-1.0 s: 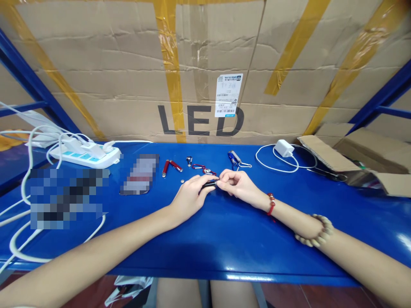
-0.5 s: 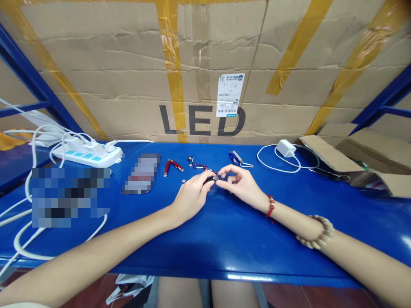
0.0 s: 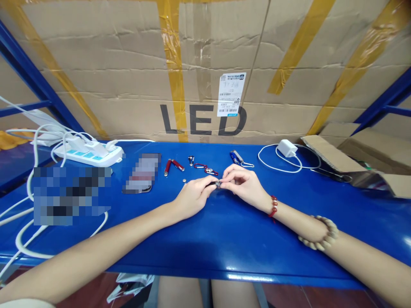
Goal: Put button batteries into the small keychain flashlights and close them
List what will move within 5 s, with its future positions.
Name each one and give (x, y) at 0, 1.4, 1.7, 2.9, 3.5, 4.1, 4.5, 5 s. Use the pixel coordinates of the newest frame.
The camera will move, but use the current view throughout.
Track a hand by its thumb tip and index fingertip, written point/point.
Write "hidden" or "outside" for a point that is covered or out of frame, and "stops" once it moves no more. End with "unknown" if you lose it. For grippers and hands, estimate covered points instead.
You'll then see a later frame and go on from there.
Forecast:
right hand: (219, 184)/(223, 186) (219, 191)/(227, 194) (219, 191)/(229, 195) (217, 186)/(227, 190) (218, 181)/(225, 188) (218, 181)/(225, 188) (218, 180)/(217, 176) (220, 181)/(218, 181)

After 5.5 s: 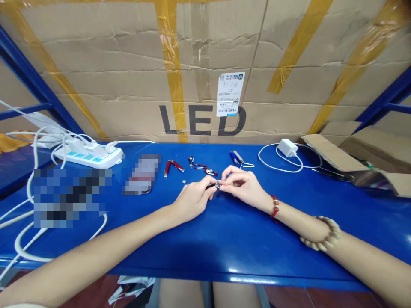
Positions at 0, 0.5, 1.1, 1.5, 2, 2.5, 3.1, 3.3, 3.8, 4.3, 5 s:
left hand: (214, 186)/(217, 191) (215, 186)/(218, 189) (215, 186)/(215, 189) (214, 185)/(219, 186) (216, 188)/(219, 193) (218, 193)/(221, 196) (216, 192)/(217, 194) (215, 190)/(215, 194) (215, 189)/(214, 192) (216, 188)/(223, 184) (215, 187)/(220, 184)
right hand: (219, 186)/(221, 190) (219, 187)/(223, 191) (220, 185)/(221, 188) (221, 185)/(223, 188) (219, 190)/(225, 193) (221, 194)/(226, 198) (218, 191)/(231, 196) (217, 190)/(229, 195) (217, 186)/(229, 194) stops

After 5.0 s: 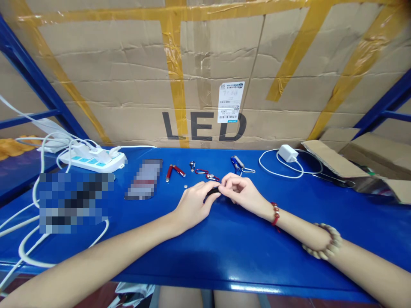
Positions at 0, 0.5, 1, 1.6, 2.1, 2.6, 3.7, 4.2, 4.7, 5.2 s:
left hand: (217, 193)/(222, 189) (215, 188)/(219, 185) (215, 187)/(218, 185) (214, 187)/(220, 189) (215, 189)/(215, 194) (216, 192)/(215, 197) (219, 194)/(218, 195) (219, 192)/(220, 191) (217, 189)/(222, 188) (217, 191)/(223, 189)
right hand: (219, 189)/(229, 197) (219, 187)/(223, 190) (220, 186)/(217, 182) (220, 188)/(220, 188) (220, 191)/(222, 193) (219, 194)/(226, 198) stops

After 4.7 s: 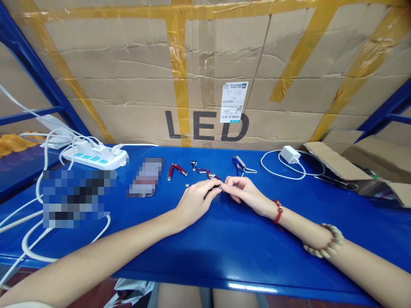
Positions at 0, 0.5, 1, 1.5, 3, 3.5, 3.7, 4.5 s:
left hand: (219, 189)/(224, 187) (219, 190)/(225, 189) (217, 188)/(222, 186) (218, 188)/(221, 188) (222, 195)/(231, 195) (217, 185)/(219, 183) (217, 189)/(219, 189) (220, 190)/(226, 184)
right hand: (222, 185)/(232, 194) (221, 187)/(230, 195) (220, 187)/(220, 184) (221, 187)/(223, 189) (219, 191)/(234, 206) (222, 186)/(222, 186) (221, 188)/(222, 191) (224, 183)/(231, 195)

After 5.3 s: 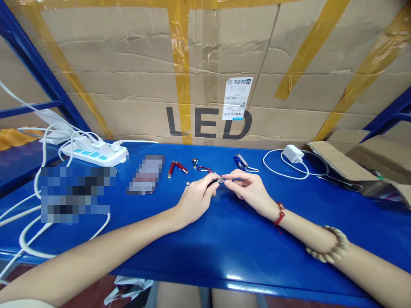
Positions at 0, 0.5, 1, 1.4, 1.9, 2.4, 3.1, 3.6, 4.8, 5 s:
black keychain flashlight: (215, 181) (219, 188) (220, 191) (220, 192) (220, 192) (218, 192) (217, 189) (217, 188) stops
left hand: (217, 183)/(222, 182) (219, 189)/(225, 191) (220, 193)/(221, 197) (220, 194)/(221, 197) (220, 194)/(220, 198) (220, 192)/(220, 195) (221, 192)/(227, 186) (221, 190)/(229, 186) (218, 185)/(222, 188) (218, 187)/(224, 188)
right hand: (225, 182)/(222, 178) (224, 191)/(231, 195) (224, 195)/(232, 199) (223, 194)/(236, 199) (222, 195)/(235, 197) (221, 196)/(232, 195) (223, 187)/(231, 193) (223, 186)/(231, 193) (224, 185)/(222, 183) (223, 188)/(224, 188)

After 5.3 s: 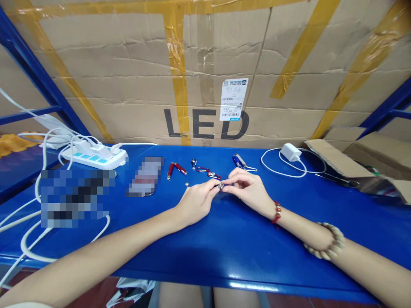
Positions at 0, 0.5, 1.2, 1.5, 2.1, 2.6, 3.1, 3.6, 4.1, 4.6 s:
black keychain flashlight: (218, 187) (218, 192) (218, 193) (216, 193) (214, 188) (210, 181) (196, 172) stops
left hand: (217, 187)/(222, 190) (217, 192)/(220, 201) (220, 195)/(225, 195) (219, 195)/(224, 194) (222, 189)/(224, 185) (216, 182)/(216, 187) (207, 183)/(201, 167) (202, 180)/(199, 172) (201, 180)/(199, 169) (201, 179)/(199, 178)
right hand: (222, 189)/(222, 185) (221, 195)/(229, 197) (222, 193)/(236, 199) (222, 192)/(236, 198) (221, 187)/(229, 187) (225, 175)/(223, 176) (224, 178)/(221, 180) stops

